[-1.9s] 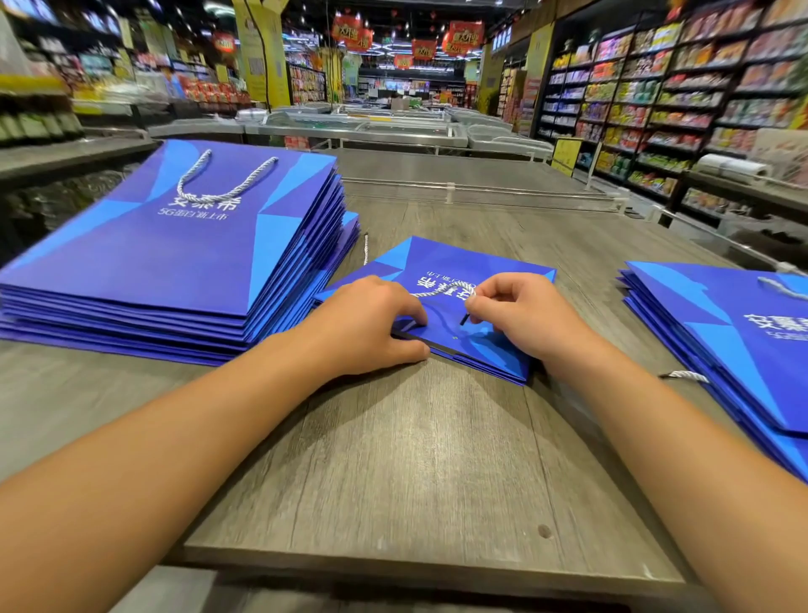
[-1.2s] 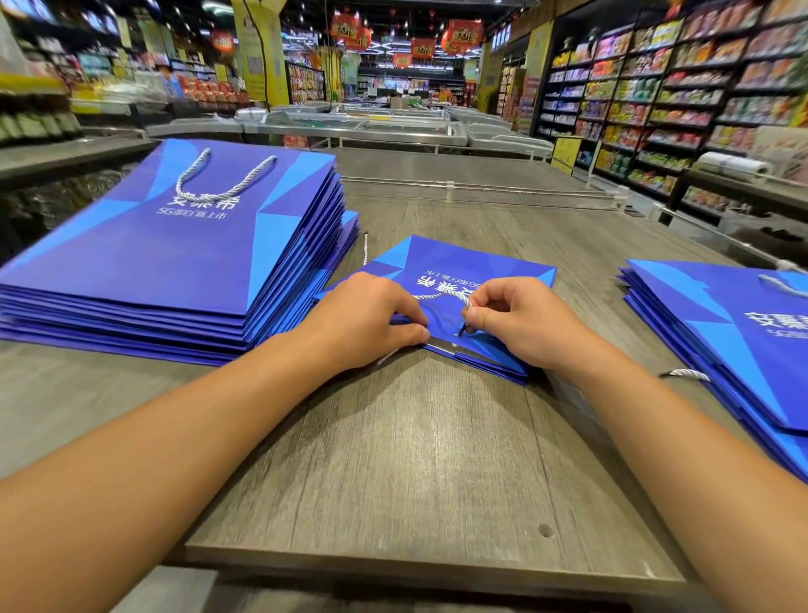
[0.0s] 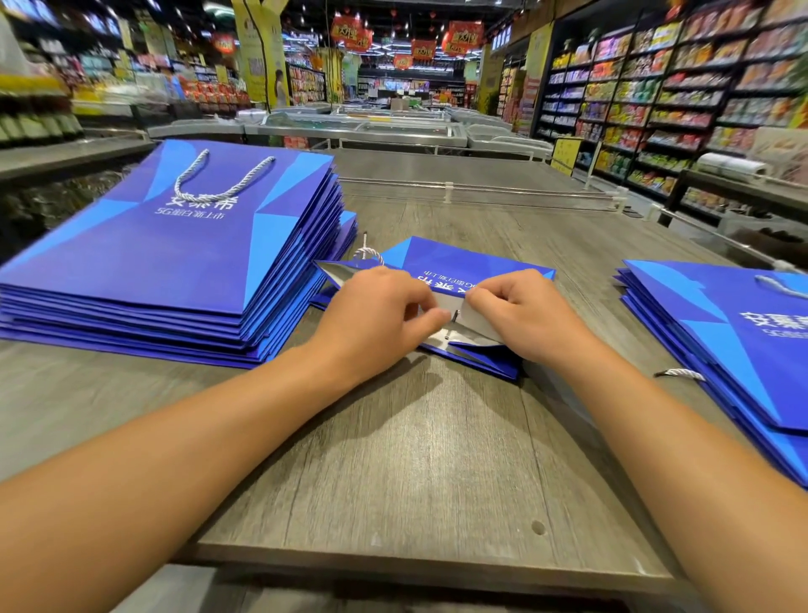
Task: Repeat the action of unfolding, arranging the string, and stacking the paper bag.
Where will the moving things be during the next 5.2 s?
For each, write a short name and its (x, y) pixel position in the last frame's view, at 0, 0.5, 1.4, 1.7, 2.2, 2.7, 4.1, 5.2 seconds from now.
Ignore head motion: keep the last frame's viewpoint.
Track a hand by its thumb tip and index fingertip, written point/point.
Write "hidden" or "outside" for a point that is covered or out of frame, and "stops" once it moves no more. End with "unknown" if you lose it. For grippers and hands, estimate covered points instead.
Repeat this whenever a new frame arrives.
blue paper bag with rope handles: (444, 291) (447, 294) (508, 355) (520, 369) (517, 356) (513, 354) (524, 241) (432, 274)
left hand: (449, 310)/(432, 316) (436, 323)/(431, 337) (440, 351)/(423, 285) (449, 364)/(430, 286) (453, 370)/(427, 317) (453, 366)/(430, 313) (438, 302)/(419, 261) (393, 283)/(352, 235)
right hand: (473, 293)/(503, 314) (463, 296)/(477, 326) (460, 313)/(462, 325) (443, 327)/(450, 337) (503, 256)/(506, 245) (520, 292)/(513, 300) (572, 241)/(562, 252) (488, 300)/(493, 268)

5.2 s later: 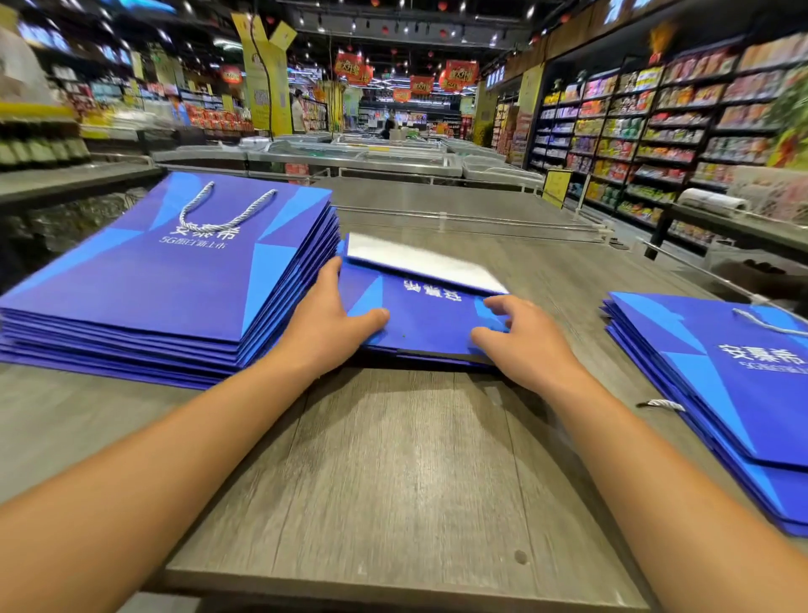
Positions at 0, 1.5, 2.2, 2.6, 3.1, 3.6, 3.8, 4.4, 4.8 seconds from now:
blue paper bag with rope handles: (423, 303) (420, 317) (425, 317) (425, 317) (424, 317) (431, 326) (436, 330) (441, 327) (442, 327)
left hand: (386, 312)/(347, 265) (435, 360)/(424, 360) (409, 311)/(405, 320) (410, 313)/(407, 320) (392, 361)/(387, 330) (421, 365)/(422, 351) (428, 371)/(428, 356) (427, 360)/(424, 359) (427, 357)/(420, 360)
right hand: (476, 330)/(482, 299) (474, 304)/(470, 309) (468, 304)/(472, 296) (422, 343)/(423, 352) (454, 323)/(453, 320) (455, 315)/(452, 323) (447, 334)/(443, 335) (430, 341)/(426, 342) (433, 343)/(437, 353)

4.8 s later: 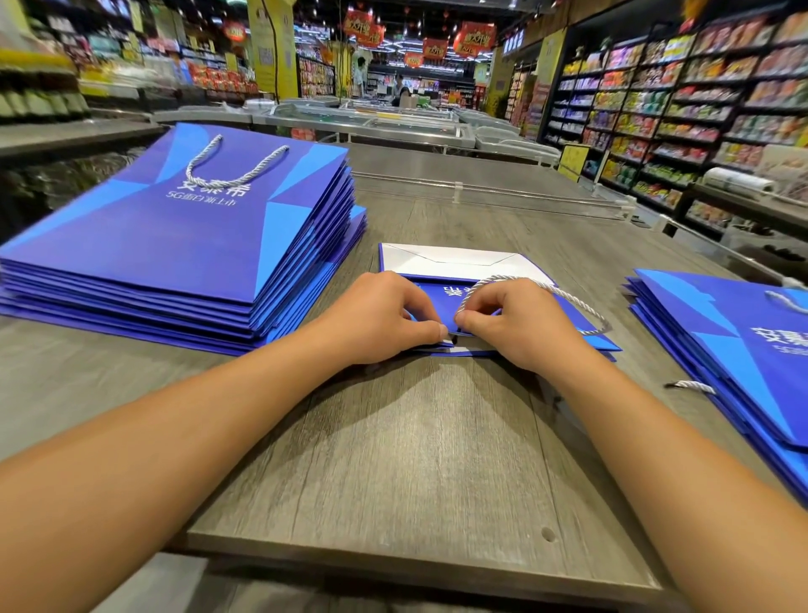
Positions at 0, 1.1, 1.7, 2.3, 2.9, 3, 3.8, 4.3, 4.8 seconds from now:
blue paper bag with rope handles: (465, 297) (480, 296) (485, 300) (489, 312) (490, 328) (490, 328) (513, 346) (517, 355) (512, 350)
left hand: (447, 328)/(440, 331) (446, 301)/(434, 306) (445, 290)/(429, 301) (439, 324)/(418, 304) (440, 312)/(411, 294) (455, 333)/(414, 316) (462, 350)/(416, 341) (451, 358)/(412, 339) (455, 339)/(429, 308)
right hand: (453, 315)/(458, 325) (464, 298)/(449, 308) (464, 284)/(462, 291) (487, 308)/(478, 293) (483, 309)/(480, 315) (477, 302)/(471, 298) (544, 242)/(537, 230) (486, 325)/(494, 327) (504, 243)/(506, 260)

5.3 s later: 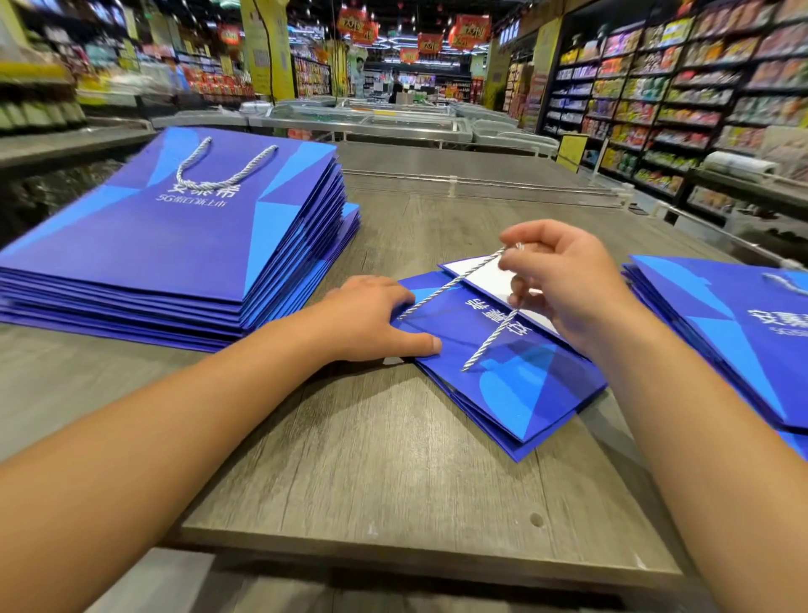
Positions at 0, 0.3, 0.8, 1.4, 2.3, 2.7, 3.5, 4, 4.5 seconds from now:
blue paper bag with rope handles: (502, 341) (504, 343) (460, 303) (464, 294) (444, 284) (442, 285) (456, 279) (483, 257) (495, 194)
left hand: (445, 342)/(416, 306) (437, 343)/(422, 303) (414, 301)/(385, 312) (414, 321)/(379, 292) (457, 369)/(461, 316) (452, 372)/(454, 319) (431, 325)/(434, 293) (401, 273)/(411, 256) outside
right hand: (502, 264)/(502, 244) (509, 296)/(511, 304) (525, 294)/(534, 294) (527, 295)/(548, 255) (470, 315)/(506, 289) (509, 329)/(519, 300) (541, 300)/(549, 258) (599, 264)/(572, 232) (585, 245)/(615, 204)

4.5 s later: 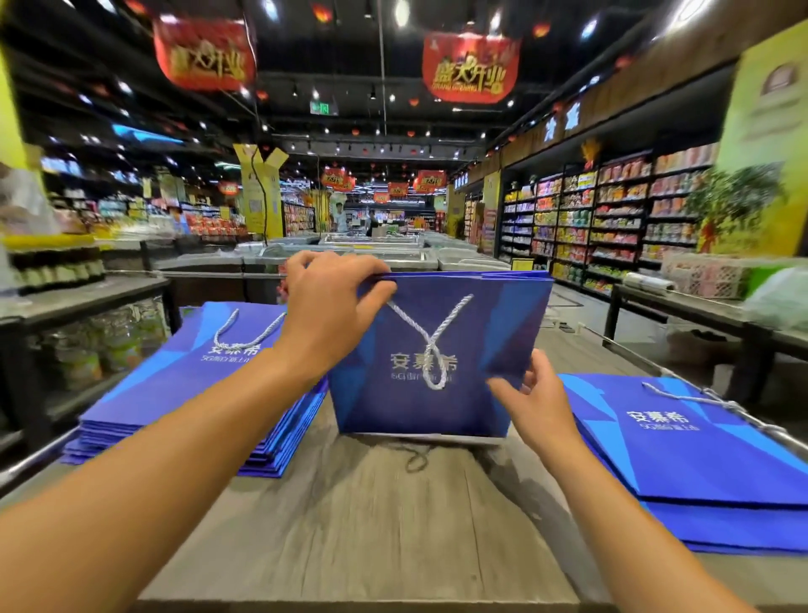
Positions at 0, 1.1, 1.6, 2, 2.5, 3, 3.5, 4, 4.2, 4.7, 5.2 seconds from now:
blue paper bag with rope handles: (429, 354) (429, 363) (339, 333) (237, 345) (231, 364) (224, 357) stops
blue paper bag with rope handles: (665, 426) (665, 426) (665, 426) (665, 426) (665, 426) (665, 426) (668, 427) (576, 410) (534, 407) (429, 408) (436, 431)
left hand: (392, 280)/(385, 274) (360, 392)/(338, 337) (263, 342)/(252, 310) (191, 360)/(176, 337) (187, 372)/(181, 355) (326, 393)/(316, 355) (510, 434)/(492, 389) (477, 375)/(471, 390) (450, 389)/(451, 384) (429, 435)/(430, 433) (411, 459)/(415, 449)
right hand: (489, 380)/(499, 355) (491, 420)/(499, 409) (377, 373)/(414, 342) (267, 363)/(304, 335) (260, 382)/(289, 364) (385, 392)/(399, 375) (594, 465)/(629, 444) (602, 463)/(595, 466) (588, 485)/(570, 468) (532, 456)/(521, 443) (474, 476)/(492, 442)

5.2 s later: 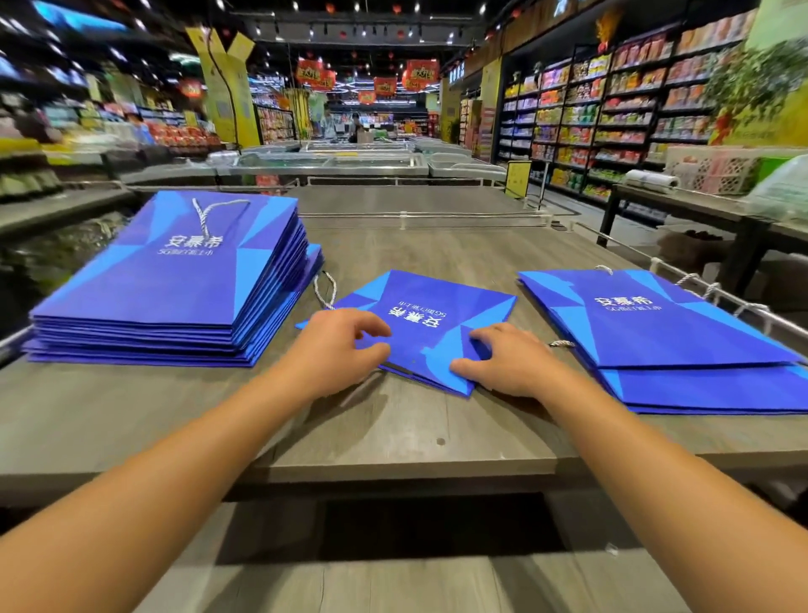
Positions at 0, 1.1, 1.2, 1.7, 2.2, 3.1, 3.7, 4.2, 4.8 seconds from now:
blue paper bag with rope handles: (414, 322) (403, 307) (402, 307) (409, 307) (412, 304) (399, 301) (392, 306) stops
left hand: (383, 344)/(388, 335) (364, 295)/(365, 299) (351, 290)/(355, 294) (336, 269)/(335, 255) (356, 287)/(357, 264) (364, 324)/(370, 312) (374, 338)/(380, 325) (376, 331)/(379, 325) (368, 297)/(362, 301)
right hand: (449, 360)/(470, 330) (369, 306)/(377, 318) (388, 297)/(392, 307) (406, 307)/(410, 299) (347, 319)/(357, 328) (417, 292)/(418, 297) (394, 318)/(396, 321) (390, 326)/(393, 330) (396, 309)/(416, 326)

